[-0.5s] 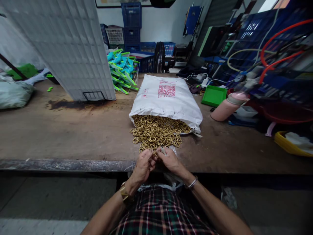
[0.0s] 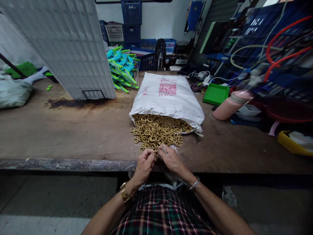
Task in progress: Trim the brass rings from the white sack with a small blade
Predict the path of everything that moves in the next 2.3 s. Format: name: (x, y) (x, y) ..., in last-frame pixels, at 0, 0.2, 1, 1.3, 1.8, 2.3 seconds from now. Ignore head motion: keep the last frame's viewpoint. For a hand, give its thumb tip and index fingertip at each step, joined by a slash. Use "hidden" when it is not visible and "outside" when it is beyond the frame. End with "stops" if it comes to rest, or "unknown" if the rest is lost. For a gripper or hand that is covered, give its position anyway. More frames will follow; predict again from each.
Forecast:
small blade with pale handle: (164, 150) (164, 150) (164, 153) (161, 160) (159, 161) (157, 158)
brass ring: (156, 153) (156, 154) (156, 158) (155, 158) (156, 159) (156, 164)
left hand: (156, 153)/(155, 155) (157, 154)/(157, 157) (156, 158)/(155, 163) (154, 158)/(154, 163) (154, 159)/(154, 163) (154, 165)/(156, 172)
right hand: (158, 148)/(160, 155) (158, 148)/(160, 157) (159, 153)/(161, 158) (160, 162)/(158, 165) (162, 164)/(156, 165) (159, 162)/(156, 162)

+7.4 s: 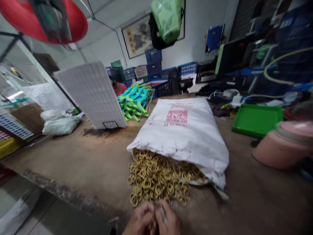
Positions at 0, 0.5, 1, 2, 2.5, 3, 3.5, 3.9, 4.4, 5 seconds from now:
small blade with pale handle: hidden (159, 215) (154, 219) (150, 228) (167, 208) (169, 206) (164, 208) (159, 210) (158, 215) (155, 222)
brass ring: hidden (148, 217) (141, 220) (141, 225) (130, 216) (134, 213) hidden hidden hidden hidden

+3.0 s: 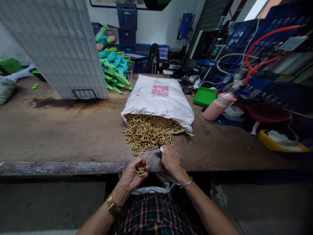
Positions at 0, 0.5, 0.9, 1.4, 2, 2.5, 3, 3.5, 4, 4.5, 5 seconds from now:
small blade with pale handle: (162, 149) (162, 149) (161, 149) (160, 153) (156, 159) (158, 152) (143, 155) (155, 151) (159, 152) (161, 152) (158, 154)
handful of brass rings: (140, 170) hidden hidden hidden hidden (140, 173) (126, 167) hidden hidden hidden hidden
brass ring: hidden hidden (153, 154) (154, 156) (152, 156) (143, 156) hidden hidden hidden hidden hidden
brass ring: hidden hidden hidden hidden hidden hidden hidden (150, 156) (154, 161) (154, 156) (152, 156)
left hand: (143, 157)/(144, 160) (153, 154)/(152, 150) (151, 153)/(153, 155) (154, 155)/(153, 160) (153, 155)/(151, 160) (144, 160)/(145, 167) (129, 157)/(131, 156) (142, 158)/(141, 162) (153, 161)/(156, 161) (154, 156)/(153, 161) (153, 156)/(152, 163)

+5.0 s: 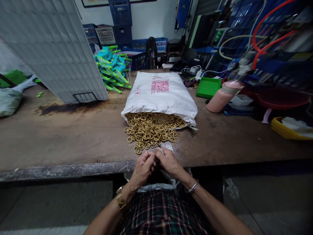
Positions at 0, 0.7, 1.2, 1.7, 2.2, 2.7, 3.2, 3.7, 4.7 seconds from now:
small blade with pale handle: (161, 151) (156, 156) (156, 158) (169, 138) (168, 137) (165, 145) (161, 149) (160, 151) (154, 142)
brass ring: (155, 154) (153, 155) (152, 156) (149, 159) hidden hidden hidden hidden hidden
brass ring: hidden hidden hidden hidden hidden (157, 151) (152, 151) (151, 153) (144, 157)
left hand: (155, 154)/(155, 161) (153, 155)/(152, 160) (152, 156)/(151, 162) (148, 155)/(152, 162) (147, 156)/(148, 160) (155, 157)/(156, 152) (152, 153)/(152, 158) (148, 153)/(148, 157) (143, 154)/(145, 159)
right hand: (155, 150)/(157, 157) (159, 160)/(155, 162) (159, 161)/(154, 161) (168, 139)/(167, 137) (169, 139)/(167, 138) (157, 148)/(157, 147) (152, 150)/(153, 153) (155, 152)/(154, 155) (153, 143)/(151, 140)

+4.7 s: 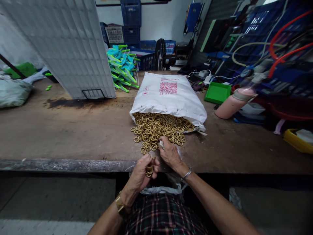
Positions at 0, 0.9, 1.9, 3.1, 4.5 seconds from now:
small blade with pale handle: (161, 144) (169, 147) (167, 150) (158, 158) (162, 147)
brass ring: hidden (162, 149) (160, 154) (155, 157) hidden
left hand: (153, 155)/(154, 160) (152, 155)/(152, 151) (160, 155)/(159, 157) (156, 155)/(155, 157) (152, 164)/(153, 168)
right hand: (161, 145)/(158, 141) (162, 145)/(163, 152) (160, 150)/(162, 158) (162, 161)/(157, 161) (160, 147)/(160, 150)

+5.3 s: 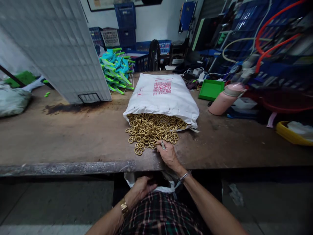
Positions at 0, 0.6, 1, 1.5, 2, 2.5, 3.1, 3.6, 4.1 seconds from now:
small blade with pale handle: (163, 145) (163, 145) (164, 145) (161, 151) (159, 151) (161, 152) (154, 158) (155, 146) (162, 144)
brass ring: (158, 144) (157, 145) (157, 144) (152, 151) (153, 153) (153, 156) (151, 157) (146, 161) hidden
right hand: (158, 145)/(156, 146) (158, 145)/(156, 147) (159, 145)/(156, 146) (155, 151)/(151, 152) (153, 150)/(153, 157) (154, 150)/(154, 157) (157, 160)/(153, 161) (155, 146)/(155, 144) (155, 143)/(156, 147)

